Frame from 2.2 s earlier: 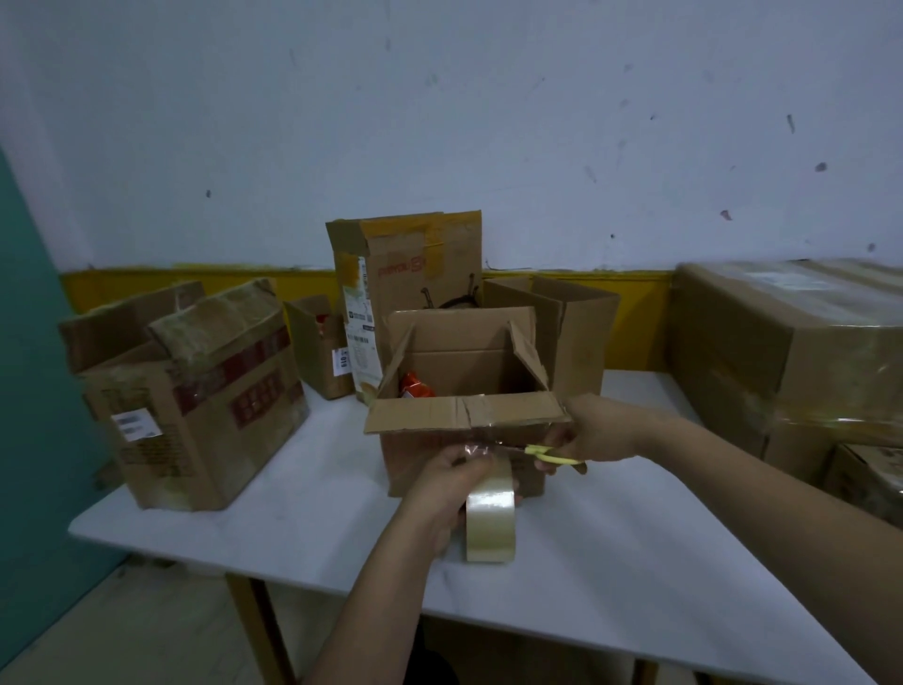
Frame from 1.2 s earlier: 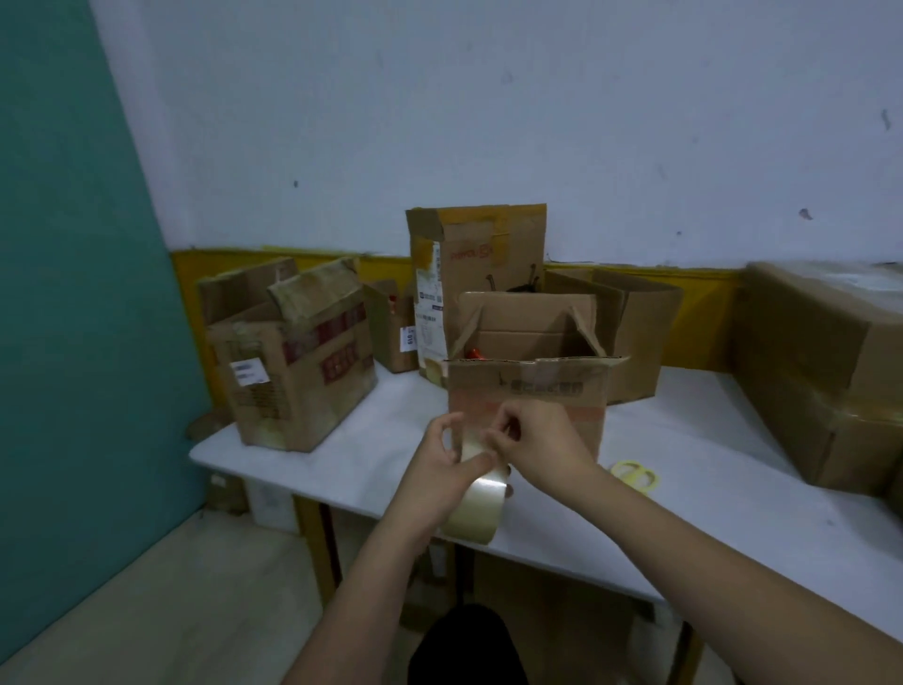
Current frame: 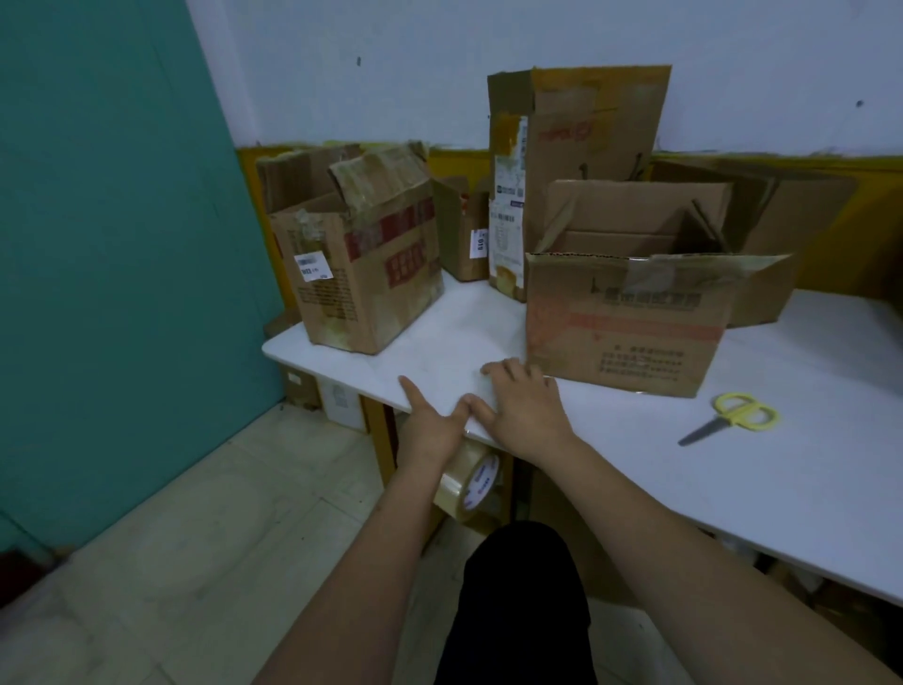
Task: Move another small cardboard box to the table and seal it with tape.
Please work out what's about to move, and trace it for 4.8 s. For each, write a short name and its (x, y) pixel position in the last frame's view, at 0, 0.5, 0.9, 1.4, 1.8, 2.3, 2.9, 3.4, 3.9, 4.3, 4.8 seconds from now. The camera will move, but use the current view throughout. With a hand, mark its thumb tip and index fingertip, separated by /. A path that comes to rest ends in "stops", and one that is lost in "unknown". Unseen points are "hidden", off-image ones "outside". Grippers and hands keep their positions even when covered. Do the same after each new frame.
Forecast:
small cardboard box with red stripe: (631, 297) (631, 297) (633, 296) (634, 296) (630, 298) (636, 303) (619, 306) (616, 300) (615, 306) stops
roll of clear packing tape: (467, 480) (481, 468) stops
left hand: (464, 391)/(398, 375) (544, 295)/(529, 253) (659, 265)/(639, 268) (655, 283)/(650, 263) (651, 288)/(639, 261) (603, 305)/(627, 271) (607, 238)/(556, 160) (603, 233)/(596, 163) (623, 227)/(620, 210) (643, 244)/(630, 218) (649, 271)/(647, 225)
right hand: (468, 395)/(486, 368) (621, 346)/(609, 344) (734, 183)/(730, 194) (701, 178)/(704, 238) (718, 174)/(725, 230) (707, 275)/(674, 268) (679, 241)/(746, 177) (665, 237)/(681, 167) (666, 228)/(653, 222) (641, 234)/(641, 221) (650, 237)/(640, 222)

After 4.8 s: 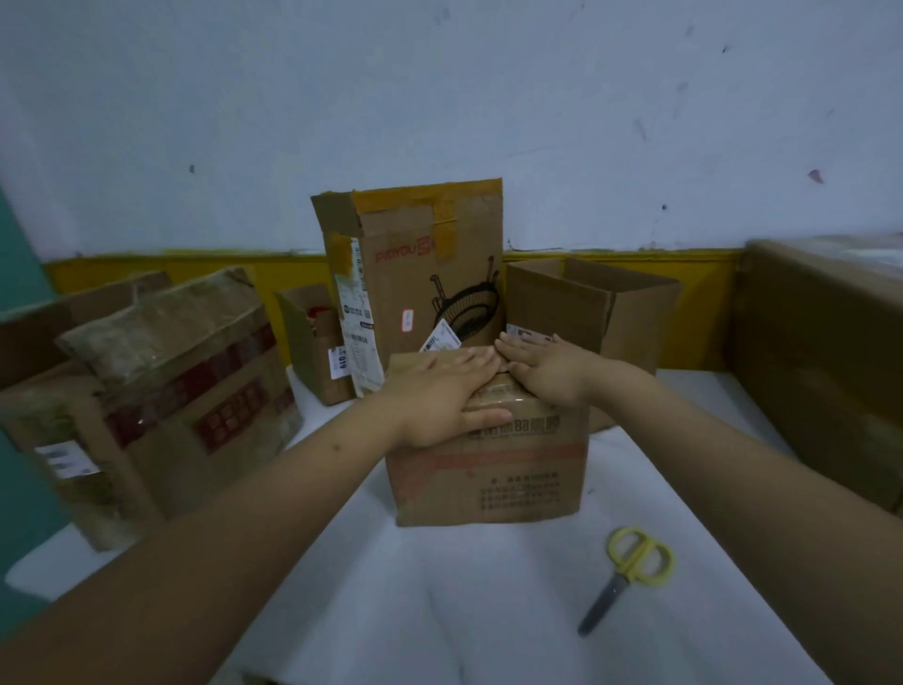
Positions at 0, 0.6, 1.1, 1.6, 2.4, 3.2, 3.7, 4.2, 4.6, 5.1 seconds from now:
roll of clear packing tape: outside outside outside outside (472, 507) (494, 330) (494, 313) (494, 325) (495, 327) (318, 387)
left hand: (507, 409)/(500, 349) (463, 439)/(443, 366) (322, 660)/(249, 663) outside (511, 410)/(484, 410) (473, 332)/(480, 294) (473, 297)/(474, 305) (465, 326)/(458, 333) (467, 332)/(464, 342) (307, 356)/(351, 324)
right hand: (506, 359)/(496, 338) (495, 402)/(497, 351) (335, 596)/(319, 563) (278, 672)/(264, 666) (515, 333)/(515, 344) (590, 348)/(585, 351) (596, 343)/(589, 345) (575, 365)/(574, 381) (551, 334)/(545, 339) (553, 338)/(552, 333)

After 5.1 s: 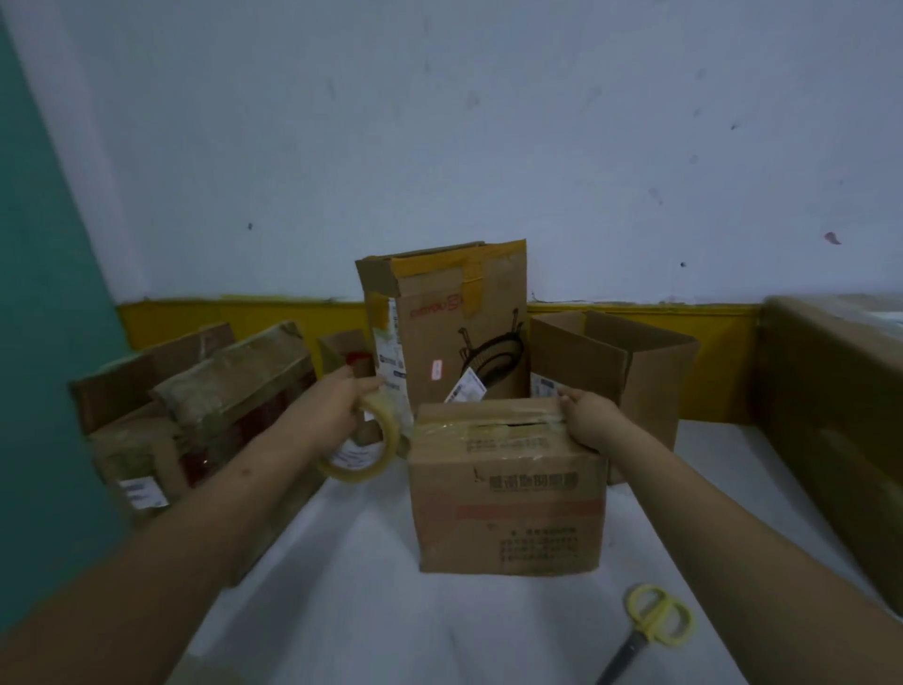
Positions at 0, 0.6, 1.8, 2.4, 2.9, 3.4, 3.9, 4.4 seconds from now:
small cardboard box with red stripe: (508, 487) (509, 495) (506, 466) stops
roll of clear packing tape: (357, 436) (381, 510) (479, 562) (497, 551) (505, 556) (504, 559) (432, 581) (393, 588)
yellow-handled scissors: (646, 630) (646, 630) (646, 630) (671, 636) (590, 525) (544, 510) (545, 577) (534, 605)
left hand: (347, 405)/(386, 376) (411, 453)/(414, 474) (491, 500)/(508, 541) (513, 517)/(510, 515) (514, 515)/(512, 516) (517, 516)/(510, 518) (446, 559)/(445, 550) (387, 581)/(399, 569)
right hand: (571, 393)/(571, 387) (545, 391)/(539, 383) (590, 504)/(582, 490) (692, 648)/(706, 639) (588, 535)/(595, 546) (548, 514)/(548, 530) (562, 586)/(568, 605) (421, 552)/(434, 567)

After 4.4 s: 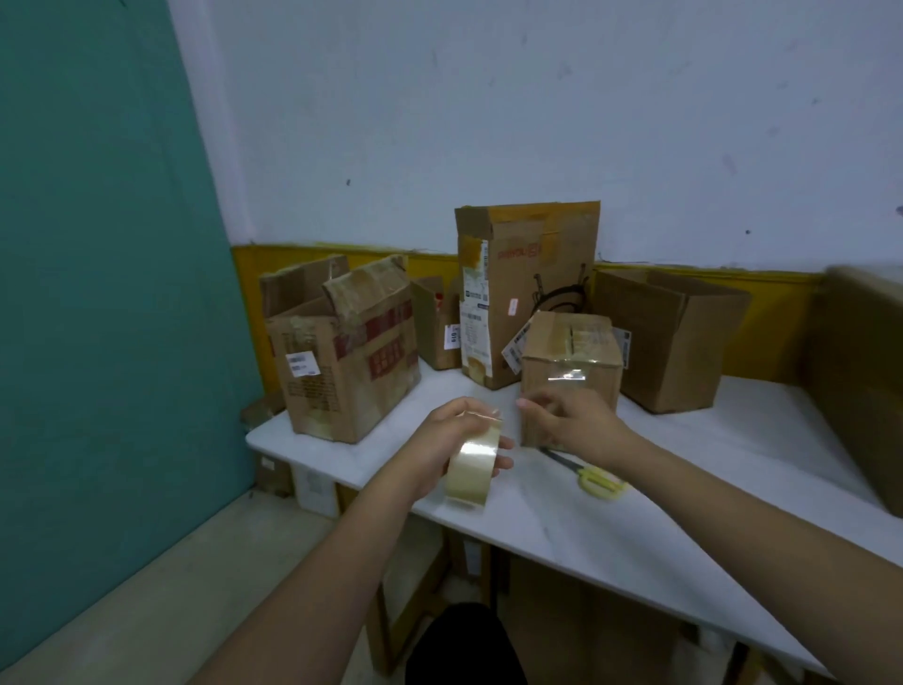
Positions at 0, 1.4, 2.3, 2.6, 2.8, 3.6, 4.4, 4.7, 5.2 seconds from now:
small cardboard box with red stripe: (570, 376) (570, 376) (570, 376) (570, 376) (570, 376) (569, 381) (571, 367) (573, 365) (472, 424)
roll of clear packing tape: (473, 460) (388, 497) (412, 561) stops
left hand: (490, 422)/(497, 418) (394, 427)/(376, 407) (421, 470)/(364, 453) (400, 479)/(372, 464) (437, 398)/(437, 392) (570, 377)/(566, 336) (568, 341)/(562, 333) (559, 350)/(545, 333) (459, 352)/(463, 349)
right hand: (517, 402)/(523, 417) (403, 429)/(407, 440) (431, 464)/(438, 414) (427, 470)/(443, 432) (467, 429)/(455, 416) (567, 374)/(573, 341) (622, 346)/(630, 344) (617, 342)/(602, 337) (520, 378)/(550, 297)

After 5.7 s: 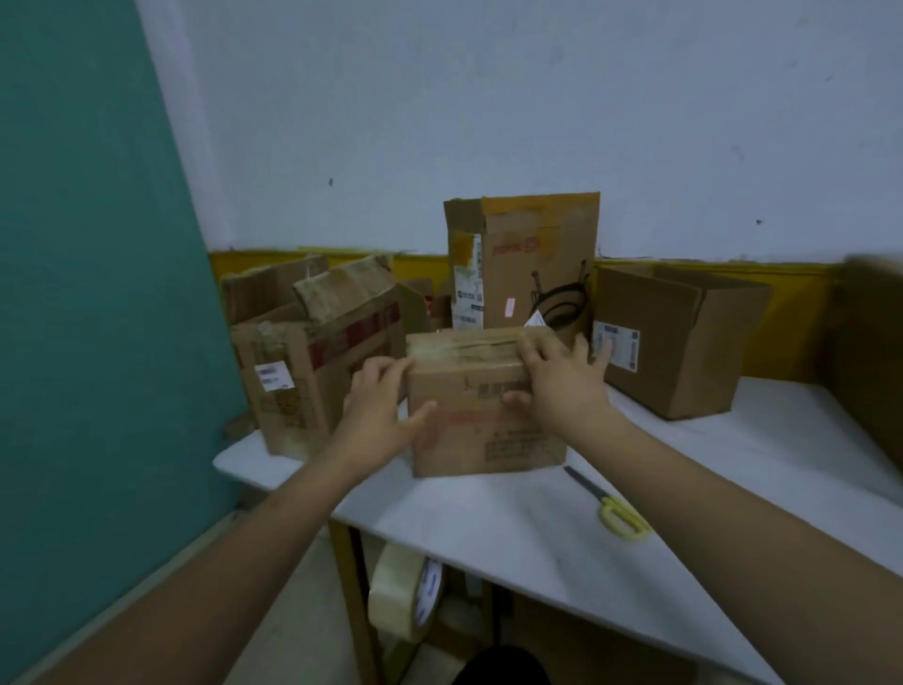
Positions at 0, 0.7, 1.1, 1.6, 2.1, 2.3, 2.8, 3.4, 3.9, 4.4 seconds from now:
small cardboard box with red stripe: (485, 403) (488, 402) (488, 402) (488, 402) (488, 402) (488, 402) (485, 398) (485, 400) (507, 387) (500, 387)
roll of clear packing tape: (406, 592) (380, 609) (358, 601) (458, 468) (505, 443) (527, 469) (510, 465) (492, 467) (460, 384) (423, 459)
left hand: (436, 400)/(415, 361) (401, 535)/(396, 556) (411, 512)/(381, 529) (470, 393)/(481, 407) (519, 375)/(467, 370) (532, 387)/(463, 372) (526, 400)/(454, 395) (419, 401)/(435, 422) (458, 308)/(464, 347) (452, 382)/(433, 414)
right hand: (504, 389)/(522, 335) (380, 526)/(367, 524) (392, 520)/(387, 525) (492, 372)/(485, 371) (479, 333)/(479, 334) (482, 313)/(479, 314) (472, 338)/(470, 306) (468, 377)/(463, 352) (472, 322)/(510, 333) (479, 317)/(516, 333)

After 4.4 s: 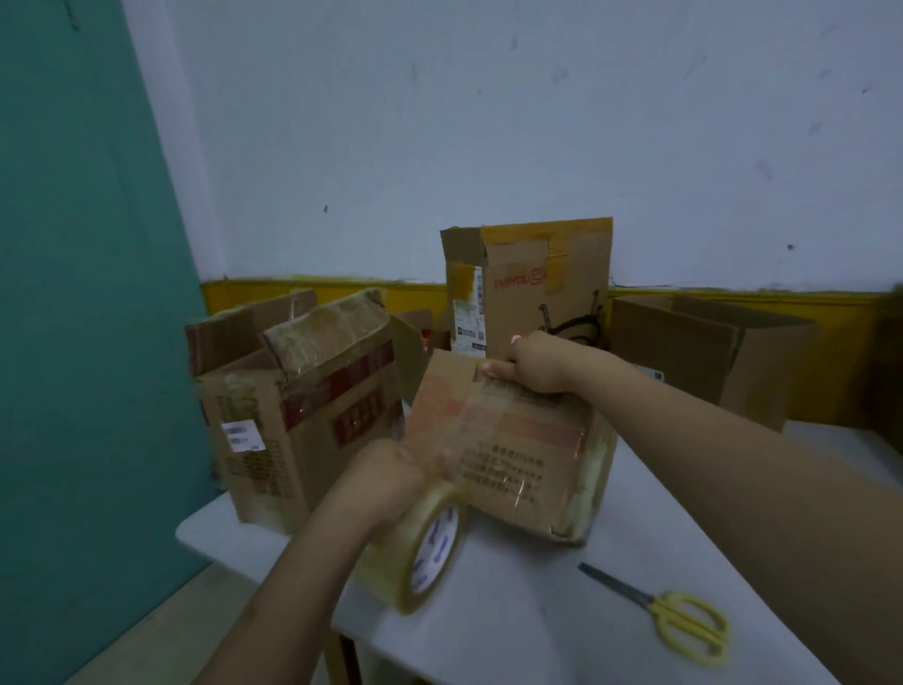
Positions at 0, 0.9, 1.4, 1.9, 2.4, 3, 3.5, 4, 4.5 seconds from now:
small cardboard box with red stripe: (508, 446) (566, 439) (503, 496) (513, 514) (506, 507) (514, 515) (548, 499) (612, 473) (613, 473)
roll of clear packing tape: (413, 545) (490, 330) (469, 358) (481, 384) (407, 396) (384, 459) (429, 406) (533, 371) (510, 408)
left hand: (449, 445)/(427, 485) (462, 382)/(457, 352) (440, 358)/(448, 370) (442, 369)/(446, 380) (384, 364)/(397, 329) (356, 442)/(370, 405) (465, 422)/(488, 442) (506, 379)/(505, 387) (494, 409)/(479, 418)
right hand: (481, 362)/(525, 377) (618, 374)/(606, 405) (563, 422)/(564, 452) (550, 404)/(541, 437) (552, 408)/(545, 406) (455, 436)/(484, 446) (518, 398)/(516, 393) (611, 363)/(619, 416) (588, 369)/(619, 395)

